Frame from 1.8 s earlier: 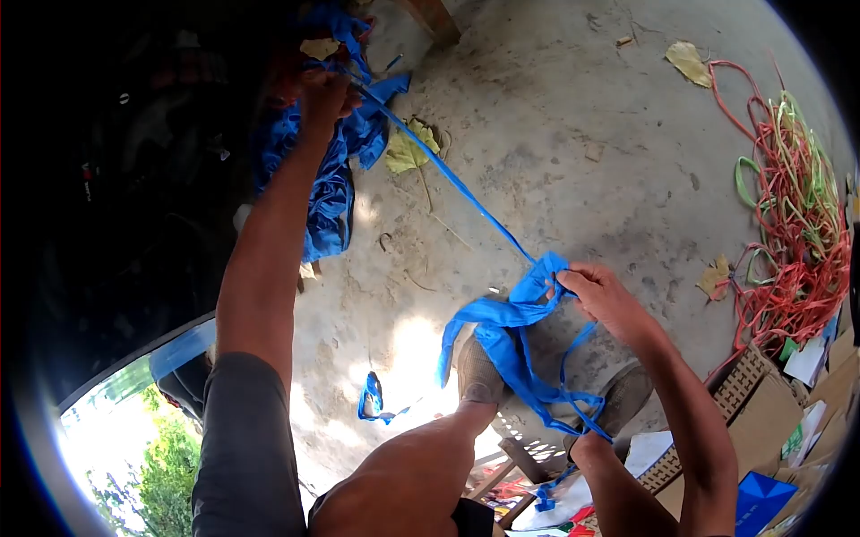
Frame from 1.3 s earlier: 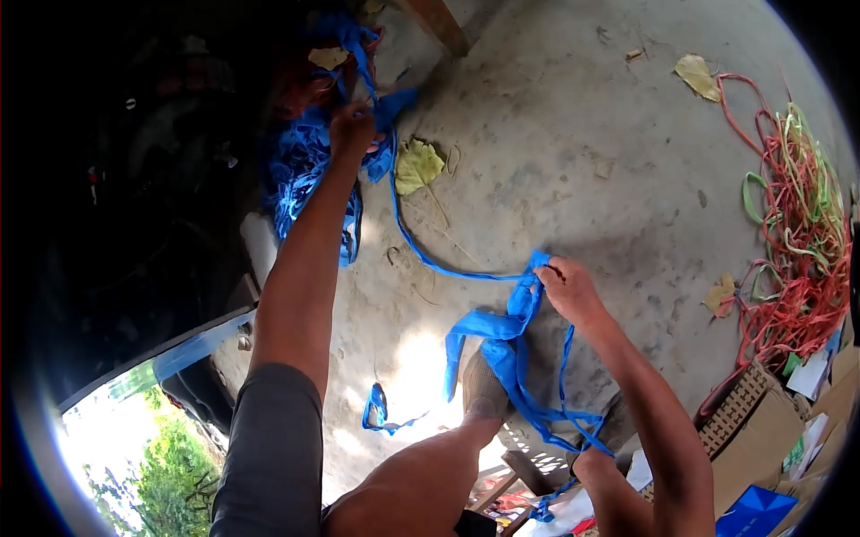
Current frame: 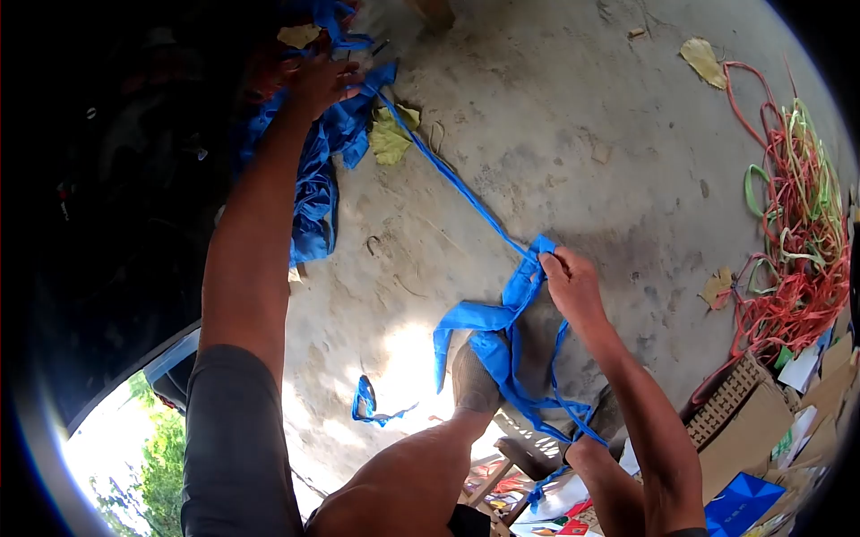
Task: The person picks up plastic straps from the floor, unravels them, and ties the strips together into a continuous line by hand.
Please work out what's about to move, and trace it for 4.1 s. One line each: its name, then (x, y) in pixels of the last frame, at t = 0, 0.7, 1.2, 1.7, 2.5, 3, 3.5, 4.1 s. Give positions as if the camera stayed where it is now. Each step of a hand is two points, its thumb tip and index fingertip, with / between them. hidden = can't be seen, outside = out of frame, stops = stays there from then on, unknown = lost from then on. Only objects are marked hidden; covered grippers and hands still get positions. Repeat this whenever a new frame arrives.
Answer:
knotted blue plastic straps: (535, 258) (537, 260) (537, 259) (536, 260) (539, 277) (541, 275) (517, 257) (526, 259)
left hand: (343, 64)/(349, 57) (528, 256)/(525, 263) (536, 256)/(535, 265) (532, 260)/(531, 260) (508, 248)/(506, 250) (505, 247)/(503, 246) (511, 251)/(510, 249) (520, 263)/(518, 265)
right hand: (547, 257)/(551, 270) (550, 251)/(542, 262) (547, 263)/(534, 264) (541, 274)/(531, 255) (711, 403)/(710, 409) (720, 393)/(718, 396) (709, 391)/(712, 377) (547, 263)/(548, 247)

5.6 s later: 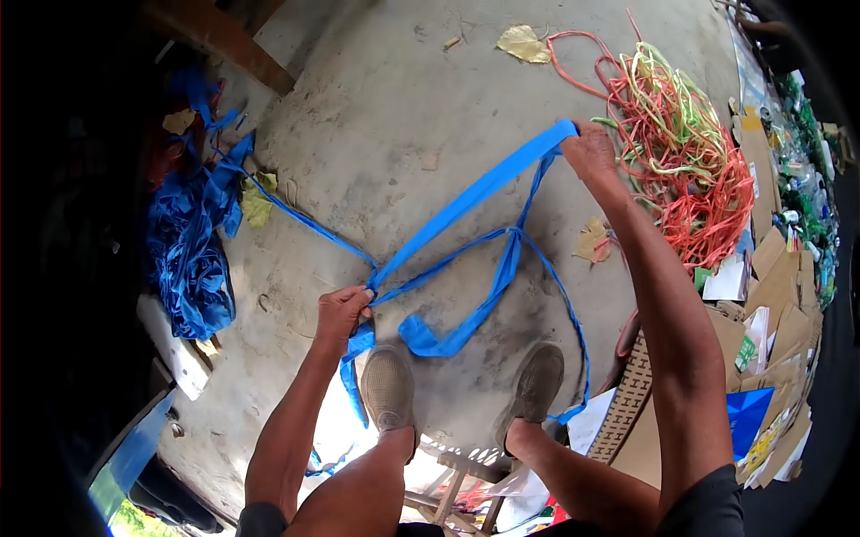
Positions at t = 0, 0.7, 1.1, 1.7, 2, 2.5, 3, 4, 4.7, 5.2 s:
knotted blue plastic straps: (372, 289) (375, 284) (376, 277) (373, 277) (375, 278) (373, 272) (371, 279) (380, 282) stops
right hand: (560, 129)/(562, 132) (626, 28)/(614, 36) outside (584, 29)/(575, 12) (591, 74)/(580, 56) (571, 35)/(564, 20) (529, 89)/(533, 81) (583, 347)/(584, 341) (403, 303)/(391, 288) (397, 291)/(391, 284)

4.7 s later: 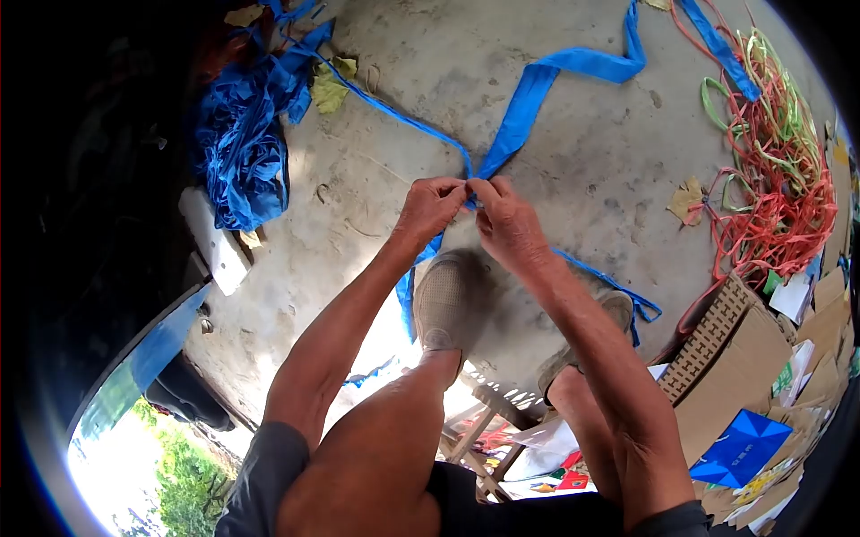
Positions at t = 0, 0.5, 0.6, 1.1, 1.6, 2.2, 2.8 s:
left hand: (468, 189)/(472, 190) (461, 200)/(464, 193) (447, 217)/(448, 213) (351, 339)/(348, 348) (313, 407)/(294, 382) (361, 104)/(366, 74) (470, 210)/(457, 192)
right hand: (487, 211)/(478, 191) (480, 198)/(476, 188) (481, 197)/(476, 188) (476, 195)/(476, 195) (479, 197)/(477, 195) (479, 197)/(475, 187) (545, 226)/(542, 208)

